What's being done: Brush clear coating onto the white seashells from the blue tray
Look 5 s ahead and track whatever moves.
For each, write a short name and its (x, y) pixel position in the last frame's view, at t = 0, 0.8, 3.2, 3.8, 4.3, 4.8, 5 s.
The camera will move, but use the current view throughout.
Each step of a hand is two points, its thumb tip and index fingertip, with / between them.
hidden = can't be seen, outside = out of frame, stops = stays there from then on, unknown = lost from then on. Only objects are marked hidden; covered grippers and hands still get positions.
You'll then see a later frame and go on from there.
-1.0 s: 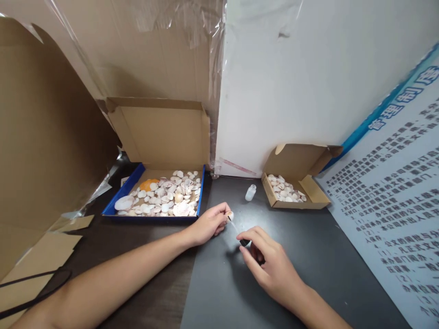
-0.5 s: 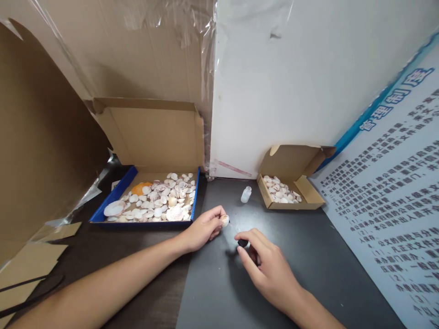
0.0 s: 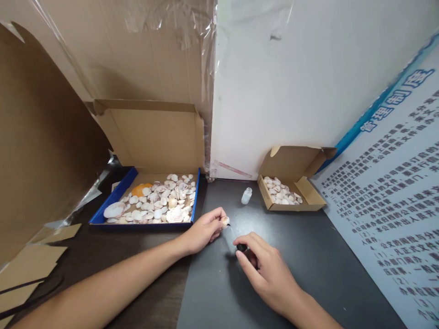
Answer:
small brush with black cap handle: (239, 243) (242, 236) (233, 229) stops
small cream seashell with tan markings: (226, 221) (234, 233) (235, 250) (234, 249) (234, 249) (232, 246) (233, 249)
left hand: (226, 223)/(223, 224) (232, 236)/(230, 236) (232, 254)/(229, 249) (233, 254)/(229, 249) (231, 254)/(229, 248) (229, 251)/(228, 246) (231, 256)/(231, 251)
right hand: (240, 254)/(233, 250) (243, 245)/(236, 239) unknown

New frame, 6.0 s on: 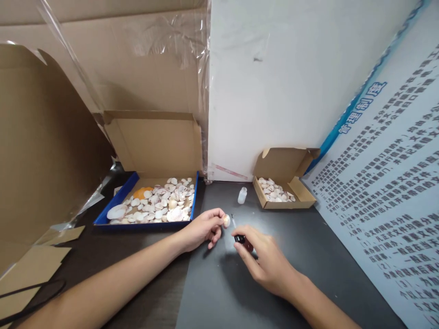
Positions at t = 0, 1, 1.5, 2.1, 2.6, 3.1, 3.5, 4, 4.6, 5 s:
right hand: (237, 245)/(231, 239) (245, 232)/(236, 231) (247, 232)/(237, 231) (246, 235)/(236, 234) (247, 234)/(237, 233) (246, 233)/(237, 234) (245, 232)/(237, 232) (244, 235)/(236, 236) (242, 237)/(235, 238) (243, 237)/(235, 240)

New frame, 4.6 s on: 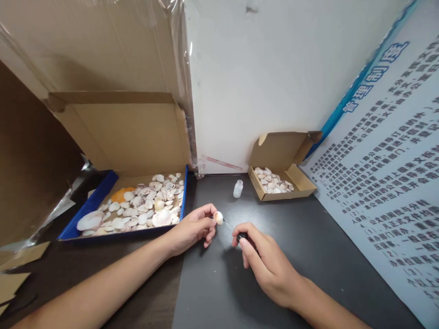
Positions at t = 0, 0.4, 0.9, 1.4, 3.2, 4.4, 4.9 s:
left hand: (220, 224)/(215, 220) (220, 224)/(215, 221) (219, 224)/(215, 220) (219, 224)/(216, 221) (146, 215)/(151, 217) (149, 197)/(140, 207) (145, 198)/(143, 200)

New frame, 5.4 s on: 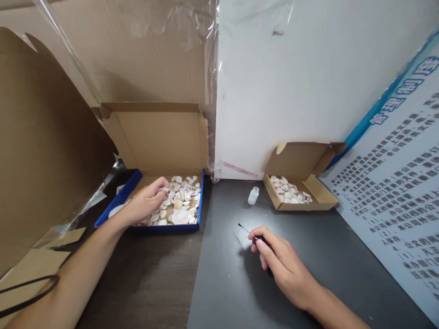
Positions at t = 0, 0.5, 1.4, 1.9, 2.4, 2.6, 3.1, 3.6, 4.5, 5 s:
small brush with black cap handle: (254, 236) (254, 235) (264, 183) stops
large flat pinkish-white seashell: (180, 218) (180, 218) (180, 218) (180, 218) (178, 213) (172, 198) hidden hidden hidden hidden
left hand: (166, 193)/(165, 193) (173, 199)/(170, 207) (201, 212)/(200, 216) (178, 211)/(179, 211) (180, 212)/(181, 211) (176, 197)/(175, 197) (177, 208)/(179, 209) (175, 216)/(178, 216) (182, 197)/(174, 205) (187, 196)/(176, 202)
right hand: (257, 241)/(249, 244) (260, 238)/(251, 242) (266, 174)/(270, 185) (267, 173)/(270, 184) (266, 174)/(269, 185) (266, 174)/(269, 185) (265, 175)/(270, 185) (265, 175)/(269, 186) (267, 173)/(269, 183) (264, 173)/(265, 183)

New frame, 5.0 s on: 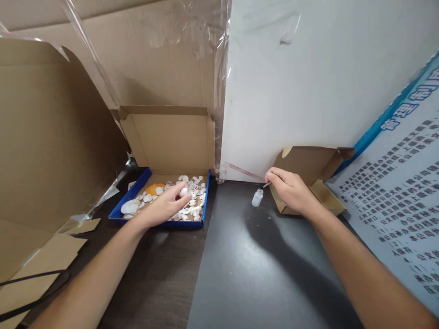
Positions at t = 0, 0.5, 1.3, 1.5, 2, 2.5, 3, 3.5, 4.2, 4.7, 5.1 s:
small brush with black cap handle: (268, 184) (263, 188) (263, 186) (264, 187) (268, 182) (266, 196) (270, 224) (265, 229) (257, 238) (260, 231) (255, 239)
small smooth white seashell: (184, 192) (187, 194) (191, 196) (190, 198) (191, 199) (203, 213) (243, 227) (243, 220) (242, 217) stops
left hand: (193, 194)/(182, 199) (196, 199)/(187, 202) (197, 198)/(187, 206) (197, 199)/(187, 207) (196, 200)/(188, 208) (208, 211)/(205, 222) (252, 233)/(243, 236) (249, 228)/(242, 229) (246, 222)/(241, 227) (245, 219)/(238, 224) (244, 219)/(237, 223)
right hand: (269, 175)/(270, 186) (263, 180)/(264, 191) (264, 178)/(264, 189) (265, 178)/(265, 189) (272, 171)/(272, 183) (272, 187)/(269, 195) (277, 223)/(268, 225) (269, 238)/(262, 231) (261, 248)/(255, 239) (260, 242)/(256, 234) (259, 244)/(254, 235)

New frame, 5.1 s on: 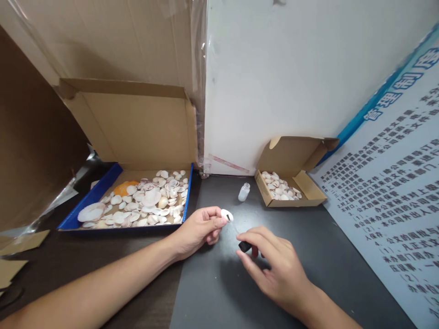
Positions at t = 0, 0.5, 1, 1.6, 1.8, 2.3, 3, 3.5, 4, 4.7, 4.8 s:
small brush with black cap handle: (241, 240) (239, 245) (241, 241) (246, 233) (247, 239) (255, 231) (248, 234) (253, 232) (249, 229) (248, 232) (247, 233)
right hand: (245, 246)/(240, 237) (243, 248)/(238, 241) (244, 247)/(239, 239) (249, 243)/(242, 229) (249, 244)/(242, 230) (252, 240)/(246, 229) (251, 240)/(244, 233) (252, 240)/(246, 234) (249, 240)/(244, 234) (250, 242)/(243, 228) (249, 241)/(242, 229)

